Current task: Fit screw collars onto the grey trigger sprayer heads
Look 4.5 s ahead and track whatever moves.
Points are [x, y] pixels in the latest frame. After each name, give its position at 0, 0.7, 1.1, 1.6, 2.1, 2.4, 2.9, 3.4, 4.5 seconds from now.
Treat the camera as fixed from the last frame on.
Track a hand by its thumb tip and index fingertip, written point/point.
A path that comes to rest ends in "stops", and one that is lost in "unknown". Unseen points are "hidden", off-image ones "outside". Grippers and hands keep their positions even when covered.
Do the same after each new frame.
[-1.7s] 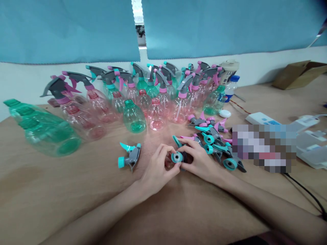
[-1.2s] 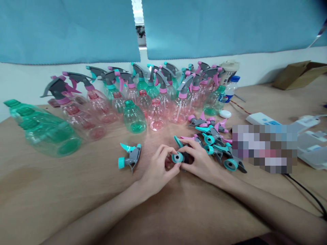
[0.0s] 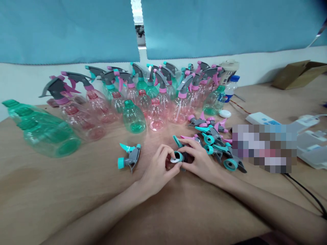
small white gasket: [175, 161] [176, 157] [171, 150] [176, 158] [179, 156] [179, 156] [181, 156] stops
left hand: [178, 164]/[175, 162] [176, 157]/[173, 160] [170, 151]/[171, 148] [176, 157]/[180, 154] [177, 165]/[181, 162] [175, 162]/[180, 161] [176, 163]/[179, 162] [177, 164]/[180, 164] [181, 167]/[184, 164]

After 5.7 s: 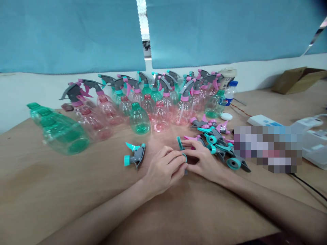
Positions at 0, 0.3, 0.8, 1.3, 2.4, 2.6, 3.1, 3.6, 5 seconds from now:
grey sprayer head with teal collar: [184, 157] [184, 153] [184, 157] [184, 159] [185, 157] [185, 153] [173, 135] [144, 164] [145, 156]
grey sprayer head with pink collar: hidden hidden hidden hidden hidden hidden [194, 154] [194, 154] [177, 149]
small white gasket: [184, 154] [183, 154] [183, 158] hidden [185, 158] [185, 153] [172, 136] [142, 169] hidden
left hand: [185, 165]/[187, 164] [180, 161]/[183, 158] [181, 162]/[182, 159] [184, 169]/[185, 165] [183, 166]/[186, 163] [182, 162]/[181, 155] [181, 166]/[183, 166] [177, 165]/[180, 159] [176, 157]/[177, 149]
right hand: [181, 163]/[176, 156] [181, 160]/[178, 153] [182, 162]/[178, 154] [181, 165]/[175, 157] [181, 164]/[178, 155] [182, 159]/[181, 154] [168, 145]/[169, 136] [144, 160]/[141, 141] [179, 156]/[175, 148]

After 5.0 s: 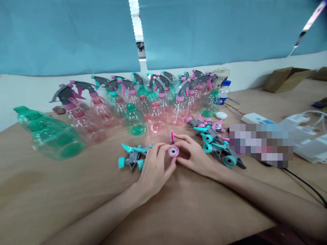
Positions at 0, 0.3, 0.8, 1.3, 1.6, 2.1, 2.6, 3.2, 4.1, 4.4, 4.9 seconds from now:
grey sprayer head with pink collar: [174, 150] [175, 151] [177, 150] [179, 151] [178, 150] [178, 149] [178, 150] [176, 150] [178, 143] stops
left hand: [173, 157]/[174, 150] [172, 159]/[176, 152] [174, 157]/[176, 150] [175, 157]/[175, 153] [176, 159]/[180, 153] [176, 159]/[177, 148] [175, 159]/[179, 149] [174, 157]/[178, 151] [175, 158]/[177, 158] [173, 155]/[173, 155] [178, 159]/[174, 160]
right hand: [176, 157]/[172, 148] [177, 157]/[172, 148] [178, 156]/[174, 147] [179, 157]/[173, 149] [178, 156]/[173, 148] [177, 154]/[175, 148] [177, 155]/[175, 148] [177, 155]/[174, 149] [178, 149]/[176, 142] stops

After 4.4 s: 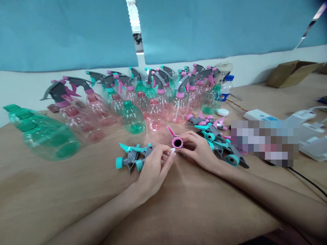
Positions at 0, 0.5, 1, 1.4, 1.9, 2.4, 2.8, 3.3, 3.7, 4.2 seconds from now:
grey sprayer head with pink collar: [178, 142] [177, 143] [177, 145] [176, 150] stops
left hand: [173, 155]/[173, 155] [177, 159]/[173, 160] [170, 153]/[175, 154] [167, 151]/[175, 151] [172, 153]/[172, 152] [172, 154]/[173, 155] [177, 160]/[180, 158] [178, 161]/[180, 157] [180, 164]/[181, 158] [178, 159]/[179, 153]
right hand: [177, 149]/[175, 141] [177, 149]/[174, 142] [176, 151]/[174, 144] [175, 158]/[172, 148] [175, 160]/[172, 149] [175, 161]/[171, 151] [177, 158]/[173, 149] stops

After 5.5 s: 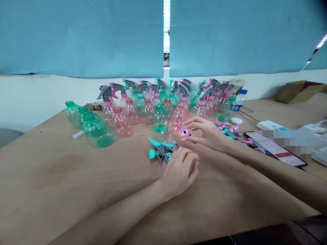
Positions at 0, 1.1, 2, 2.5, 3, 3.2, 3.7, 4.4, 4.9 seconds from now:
grey sprayer head with pink collar: [185, 132] [173, 141] stops
grey sprayer head with teal collar: [233, 148] [233, 148] [227, 145] [233, 138] [196, 146] [197, 146] [199, 147] [198, 148] [196, 151]
grey sprayer head with teal collar: hidden [233, 139] [225, 136] [221, 146] [212, 135] stops
small white gasket: hidden hidden hidden [234, 136] [216, 141] [210, 143] [196, 147] [197, 148] [195, 152]
left hand: [196, 163]/[198, 162] [195, 166]/[199, 167] [222, 157]/[227, 157] [216, 160]/[221, 159] [196, 157]/[199, 155] [194, 157]/[198, 152] [195, 157]/[198, 150] [194, 155]/[198, 149] [196, 155]/[194, 151]
right hand: [184, 138]/[184, 130] [229, 143]/[223, 136] [223, 148]/[223, 141] [235, 141]/[229, 137] [193, 153]/[192, 148] [194, 150]/[193, 145] [198, 152]/[194, 144] [197, 153]/[192, 143] [197, 156]/[190, 147]

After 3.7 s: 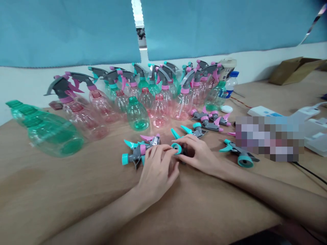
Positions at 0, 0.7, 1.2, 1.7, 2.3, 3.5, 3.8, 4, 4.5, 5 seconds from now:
small white gasket: [176, 149] [177, 151] [174, 155] [176, 150] [175, 152] [175, 156] [174, 153] [174, 151] [176, 151] [178, 148]
left hand: [174, 162]/[177, 153] [173, 159]/[177, 151] [175, 159]/[173, 154] [174, 159]/[177, 149] [176, 160]/[177, 151] [174, 159]/[173, 160] [174, 157]/[174, 159] [171, 155]/[172, 158] [171, 155]/[175, 156] [171, 156]/[177, 156]

